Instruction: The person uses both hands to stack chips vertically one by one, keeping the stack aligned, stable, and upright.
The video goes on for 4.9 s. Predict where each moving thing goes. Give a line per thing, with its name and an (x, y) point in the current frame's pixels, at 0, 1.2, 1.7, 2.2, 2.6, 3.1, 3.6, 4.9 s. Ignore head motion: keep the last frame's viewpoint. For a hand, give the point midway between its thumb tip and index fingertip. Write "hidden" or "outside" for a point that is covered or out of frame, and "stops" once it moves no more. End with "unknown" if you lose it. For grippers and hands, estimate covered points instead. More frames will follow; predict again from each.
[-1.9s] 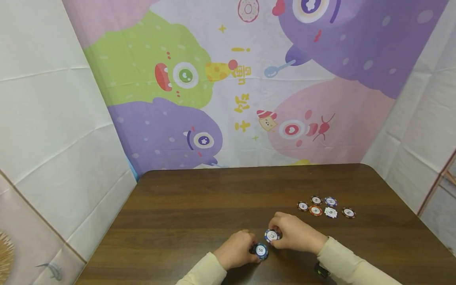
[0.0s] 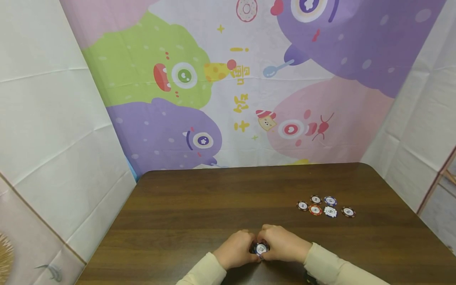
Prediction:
dark brown poker chip: (302, 206) (302, 206) (302, 206) (302, 206) (303, 206) (302, 205) (302, 205) (288, 209)
right hand: (257, 246) (267, 226) (283, 211) (293, 203) (296, 205) (297, 207) (298, 205) (284, 207)

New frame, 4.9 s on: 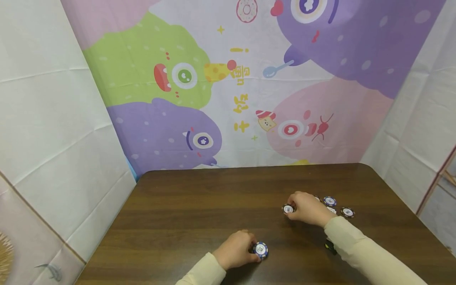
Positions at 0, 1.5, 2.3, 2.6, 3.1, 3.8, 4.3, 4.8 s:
dark brown poker chip: (288, 209) (259, 247) stops
right hand: (283, 207) (255, 242) (256, 244) (256, 244) (260, 237) (285, 209) (300, 202) (308, 206)

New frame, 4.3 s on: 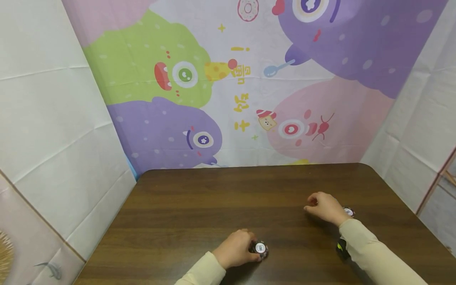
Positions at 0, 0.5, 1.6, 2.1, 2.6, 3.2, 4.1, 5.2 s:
red poker chip: hidden (313, 208) (308, 209) (289, 213) (271, 225) (261, 240) (260, 246) (261, 247)
right hand: (300, 202) (308, 205) (303, 207) (283, 210) (266, 222) (256, 236) (256, 243) (257, 234)

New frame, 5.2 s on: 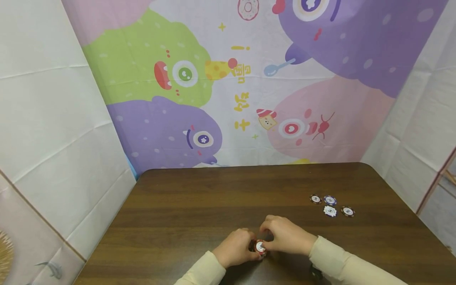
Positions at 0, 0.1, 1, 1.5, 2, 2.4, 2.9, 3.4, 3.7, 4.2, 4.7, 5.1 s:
black poker chip: (316, 199) (316, 199) (316, 199) (316, 199) (315, 199) (315, 199) (314, 199) (306, 200) (296, 202) (277, 216) (266, 236) (263, 244)
right hand: (258, 233) (260, 228) (298, 192) (307, 193) (309, 200) (311, 199) (310, 200) (300, 198) (290, 200) (273, 214) (262, 233) (261, 240)

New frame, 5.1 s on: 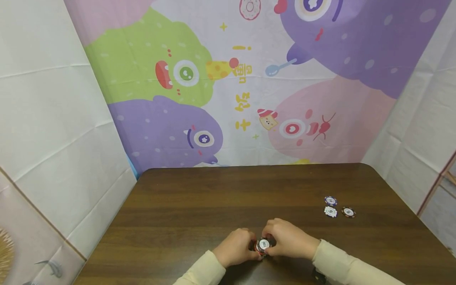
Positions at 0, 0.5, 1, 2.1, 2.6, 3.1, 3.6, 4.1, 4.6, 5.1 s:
white poker chip: (331, 211) (331, 211) (331, 211) (331, 211) (331, 211) (331, 211) (329, 210) (329, 211) (311, 212) (285, 222)
right hand: (261, 240) (259, 242) (258, 241) (286, 213) (307, 201) (318, 206) (323, 211) (322, 212) (303, 209) (279, 219)

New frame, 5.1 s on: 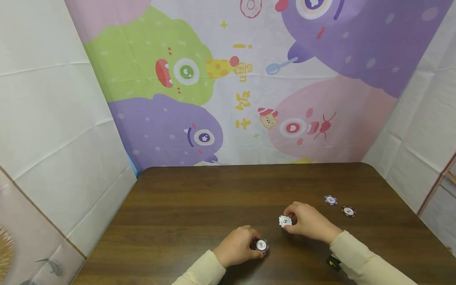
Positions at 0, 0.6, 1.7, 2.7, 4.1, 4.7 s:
white poker chip: (285, 222) (264, 241) stops
right hand: (279, 218) (261, 237) (257, 240) (286, 210) (335, 203) (337, 205)

